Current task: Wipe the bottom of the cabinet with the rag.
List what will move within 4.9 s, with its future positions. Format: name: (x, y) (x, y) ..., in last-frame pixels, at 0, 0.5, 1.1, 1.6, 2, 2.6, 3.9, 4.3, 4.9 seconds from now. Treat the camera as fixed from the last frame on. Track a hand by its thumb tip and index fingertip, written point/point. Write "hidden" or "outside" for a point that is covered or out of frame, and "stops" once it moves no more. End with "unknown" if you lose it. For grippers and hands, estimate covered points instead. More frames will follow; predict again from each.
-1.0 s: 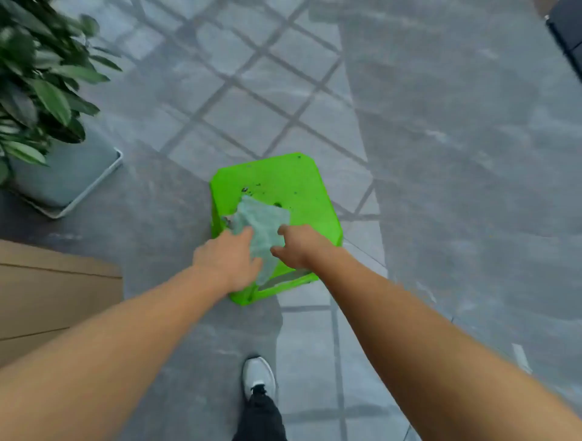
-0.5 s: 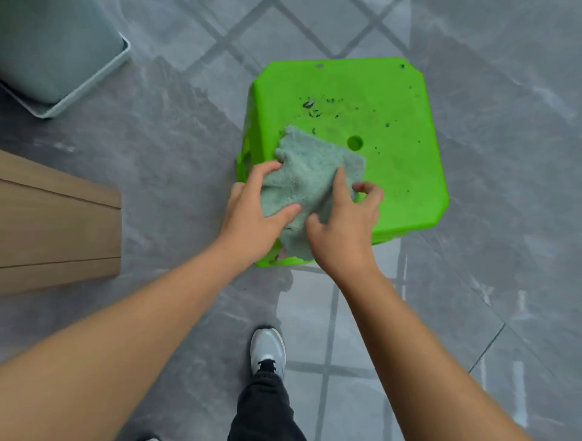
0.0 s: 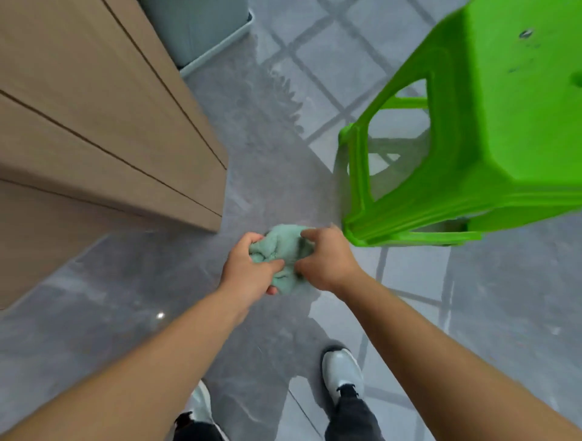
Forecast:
light green rag: (285, 255) (247, 204) (245, 199) (243, 202) (239, 208) (237, 199) (234, 220) (195, 256) (155, 254)
left hand: (282, 261)/(272, 246) (252, 213)/(243, 209) (230, 270)/(191, 268) (226, 269)/(187, 269) (230, 270)/(189, 266) (228, 269)/(188, 267) (231, 273)/(185, 270) (174, 309)/(140, 316) (176, 309)/(140, 317)
right hand: (307, 265)/(304, 261) (261, 208)/(256, 188) (237, 201)/(239, 175) (226, 214)/(238, 191) (250, 220)/(236, 198) (231, 226)/(229, 200) (237, 247)/(226, 217) (208, 281)/(186, 259) (170, 275)/(148, 258)

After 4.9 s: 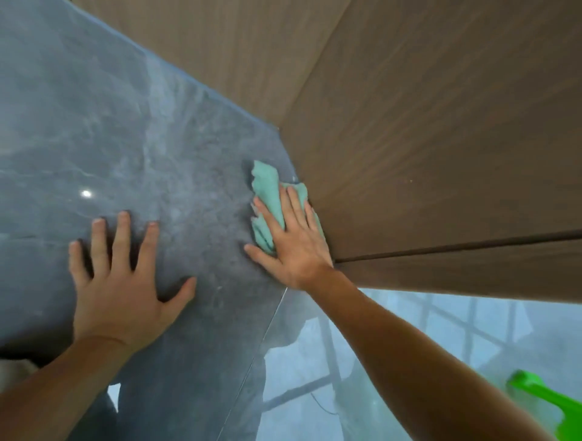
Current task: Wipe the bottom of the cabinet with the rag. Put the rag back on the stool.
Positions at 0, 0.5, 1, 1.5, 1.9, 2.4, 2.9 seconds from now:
light green rag: (277, 209) (276, 206) (272, 180) (320, 340) (324, 341) outside hidden
left hand: (188, 279)/(146, 224) (194, 279)/(151, 226) (193, 278)/(154, 226) (184, 273)/(151, 228) (331, 341)/(305, 321) outside unknown
right hand: (249, 245)/(260, 198) (237, 238)/(260, 191) (240, 213)/(253, 171) (316, 348)/(322, 304) (335, 348)/(337, 338) outside unknown

